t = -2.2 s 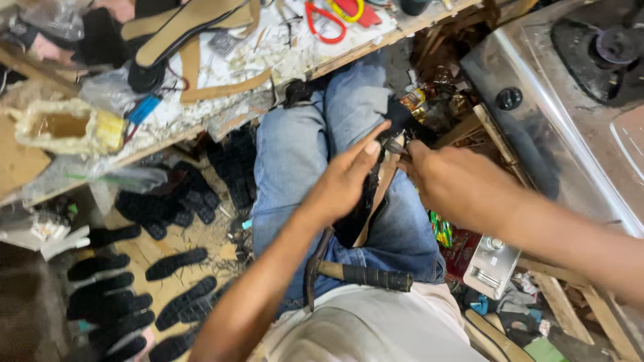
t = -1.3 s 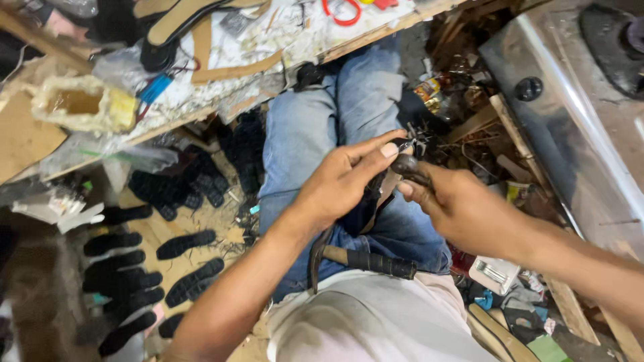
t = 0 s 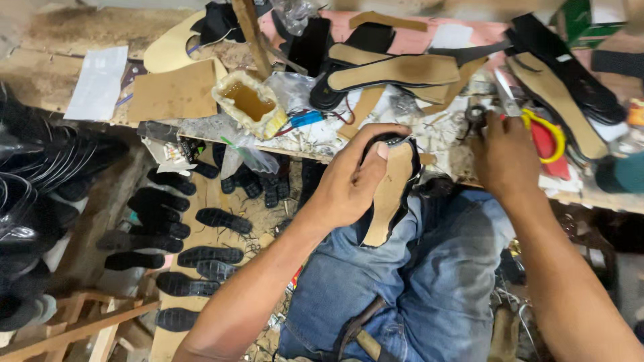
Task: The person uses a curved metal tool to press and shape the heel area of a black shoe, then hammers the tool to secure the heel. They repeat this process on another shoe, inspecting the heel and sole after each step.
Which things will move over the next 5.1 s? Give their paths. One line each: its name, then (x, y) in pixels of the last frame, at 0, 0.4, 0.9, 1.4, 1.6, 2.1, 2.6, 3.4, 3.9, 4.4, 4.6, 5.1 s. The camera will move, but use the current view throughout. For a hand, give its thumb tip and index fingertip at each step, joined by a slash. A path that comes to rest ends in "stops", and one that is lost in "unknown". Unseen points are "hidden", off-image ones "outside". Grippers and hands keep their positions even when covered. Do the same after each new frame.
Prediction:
black shoe on a wooden last: (388, 189) (364, 166) (355, 177) (355, 187) (356, 196) (354, 186) (356, 175) (333, 183) (356, 224) (395, 283) (395, 279) (392, 285)
cobbler's hammer with black-wrapped handle: (368, 342) (368, 342) (424, 280) (510, 293) (433, 199) (489, 267) (502, 241) (383, 217) (416, 233) (361, 357) stops
left hand: (385, 148)/(403, 132) (344, 122)/(381, 116) (332, 111)/(378, 113) (309, 137)/(380, 130) (317, 142)/(380, 127) (303, 130)/(372, 120) (330, 103)/(370, 106) (286, 138)/(323, 128) (319, 177)/(360, 157) (435, 340)/(440, 302) (444, 341)/(448, 307) (374, 250)/(391, 215)
right hand: (472, 139)/(490, 115) (393, 294)/(395, 289) (414, 302)/(409, 284) (399, 231)/(403, 201) (411, 203)/(418, 188) (401, 219)/(409, 201) (413, 196)/(414, 217) (380, 222)/(368, 234) (419, 278)/(413, 283) (417, 341)/(421, 328) (452, 347)/(447, 329) (476, 330)/(496, 285)

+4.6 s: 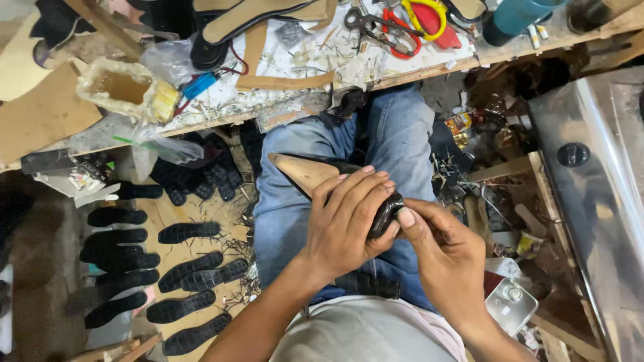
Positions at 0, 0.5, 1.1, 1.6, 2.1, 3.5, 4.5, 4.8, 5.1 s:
black shoe on a wooden last: (337, 186) (312, 174) (347, 162) (379, 159) (432, 185) hidden (240, 139) (262, 148) (315, 178)
metal lasting pincers: (378, 29) (378, 29) (378, 29) (378, 29) (378, 29) (378, 29) (386, 6) (387, 85) (383, 193)
left hand: (397, 217)/(386, 185) (279, 146)/(286, 109) (242, 97)/(316, 72) (303, 97)/(346, 83) (395, 140)/(387, 95) (370, 139)/(368, 114) (191, 107)/(230, 96) (236, 145)/(262, 122) (345, 199)/(347, 160)
right hand: (408, 221)/(400, 210) (418, 195)/(427, 153) (384, 227)/(400, 185) (409, 222)/(429, 185) (475, 231)/(479, 206) unknown

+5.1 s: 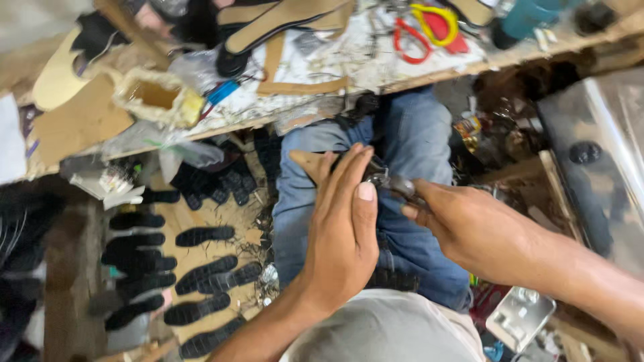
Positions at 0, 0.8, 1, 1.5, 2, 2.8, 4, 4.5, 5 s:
black shoe on a wooden last: (337, 171) (312, 159) (292, 157) (317, 146) (293, 149) (300, 145) (294, 155) (293, 155) (296, 165)
metal lasting pincers: (401, 188) (341, 164) (322, 159) (344, 150) (315, 144) (324, 151) (321, 178) (313, 179) (319, 198)
left hand: (366, 189)/(366, 154) (305, 152)/(318, 132) (294, 146)/(299, 128) (321, 156)/(315, 119) (287, 144)/(290, 124) (296, 155)/(293, 122) (288, 169)/(293, 144) (290, 168)/(304, 153) (300, 182)/(304, 157)
right hand: (404, 217)/(415, 201) (371, 175)/(373, 163) (352, 166)/(343, 151) (376, 186)/(385, 167) (353, 166)/(344, 148) (343, 184)/(356, 176) (334, 201)/(326, 194) (327, 195)/(321, 180) (329, 207)/(324, 189)

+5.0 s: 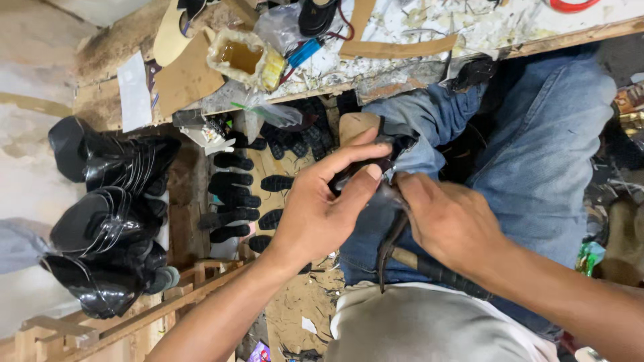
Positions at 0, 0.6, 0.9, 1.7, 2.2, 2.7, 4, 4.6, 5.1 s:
black shoe on a wooden last: (372, 156) (369, 163) (370, 175) (381, 158) (326, 175) (334, 177) (489, 179) (484, 193) (481, 193)
metal lasting pincers: (394, 194) (388, 220) (401, 242) (385, 227) outside outside stops
cobbler's hammer with black-wrapped handle: (425, 266) (425, 266) (425, 266) (425, 266) (425, 266) (425, 266) (496, 269) (542, 202) (535, 203)
left hand: (374, 176)/(383, 147) (365, 203)/(372, 175) (364, 230)/(371, 197) (360, 210)/(358, 185) (326, 125)/(299, 105) (282, 130)/(321, 116) (482, 91)/(522, 122) (476, 111)/(496, 120) (468, 117)/(479, 118)
right hand: (406, 199)/(403, 178) (393, 228)/(394, 213) (389, 249)/(375, 248) (382, 244)/(391, 225) (488, 37)/(517, 11) (354, 149)/(344, 146) (481, 283)/(472, 268) (576, 190)/(532, 208) (579, 184)/(529, 204)

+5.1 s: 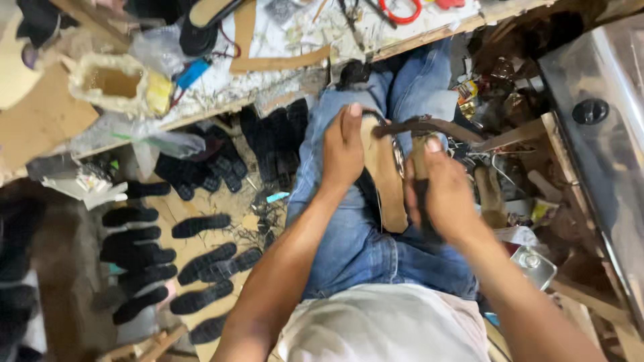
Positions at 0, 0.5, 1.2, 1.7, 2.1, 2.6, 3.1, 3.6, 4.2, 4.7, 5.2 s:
black shoe on a wooden last: (383, 173) (386, 176) (382, 171) (375, 171) (371, 179) (374, 177) (368, 178) (304, 167) (338, 143) (321, 149) (352, 108)
cobbler's hammer with black-wrapped handle: (423, 166) (413, 160) (416, 175) (409, 201) (465, 148) (455, 164) (449, 160) (367, 259) stops
left hand: (357, 110)/(366, 112) (355, 108)/(362, 115) (352, 108)/(354, 123) (342, 110)/(349, 119) (324, 120)/(348, 128) (328, 117)/(349, 125) (326, 122)/(346, 126) (211, 96)/(259, 94) (210, 89)/(259, 56) (235, 80)/(261, 67) (323, 131)/(317, 86)
right hand: (446, 141)/(419, 170) (459, 169)/(420, 175) (448, 155)/(414, 175) (465, 184)/(426, 197) (469, 120)/(451, 165) (479, 122)/(439, 160) (463, 139)/(417, 169) (396, 217)/(382, 211) (378, 172)/(398, 142) (365, 196)/(382, 169) (403, 122)/(382, 100)

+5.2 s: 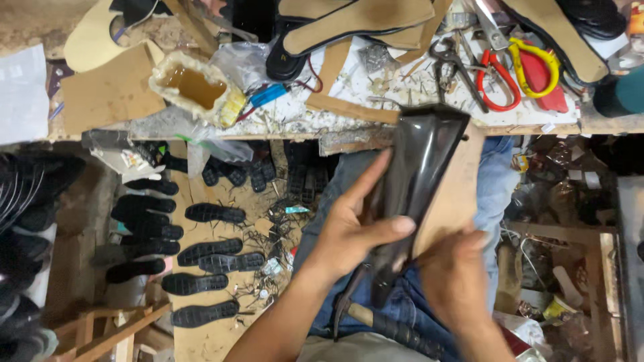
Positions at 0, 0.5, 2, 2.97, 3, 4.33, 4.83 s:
black shoe on a wooden last: (428, 196) (423, 197) (368, 175) (387, 224) (381, 218) outside hidden
left hand: (400, 224)/(398, 160) (431, 208)/(411, 139) (375, 222)/(347, 130) (377, 265)/(370, 192) (373, 253)/(373, 191) (435, 200)/(447, 195) (439, 196)/(448, 191)
right hand: (478, 230)/(455, 189) (457, 207)/(445, 193) (382, 196)/(403, 142) (425, 322)/(461, 185) (432, 321)/(450, 196) outside unknown

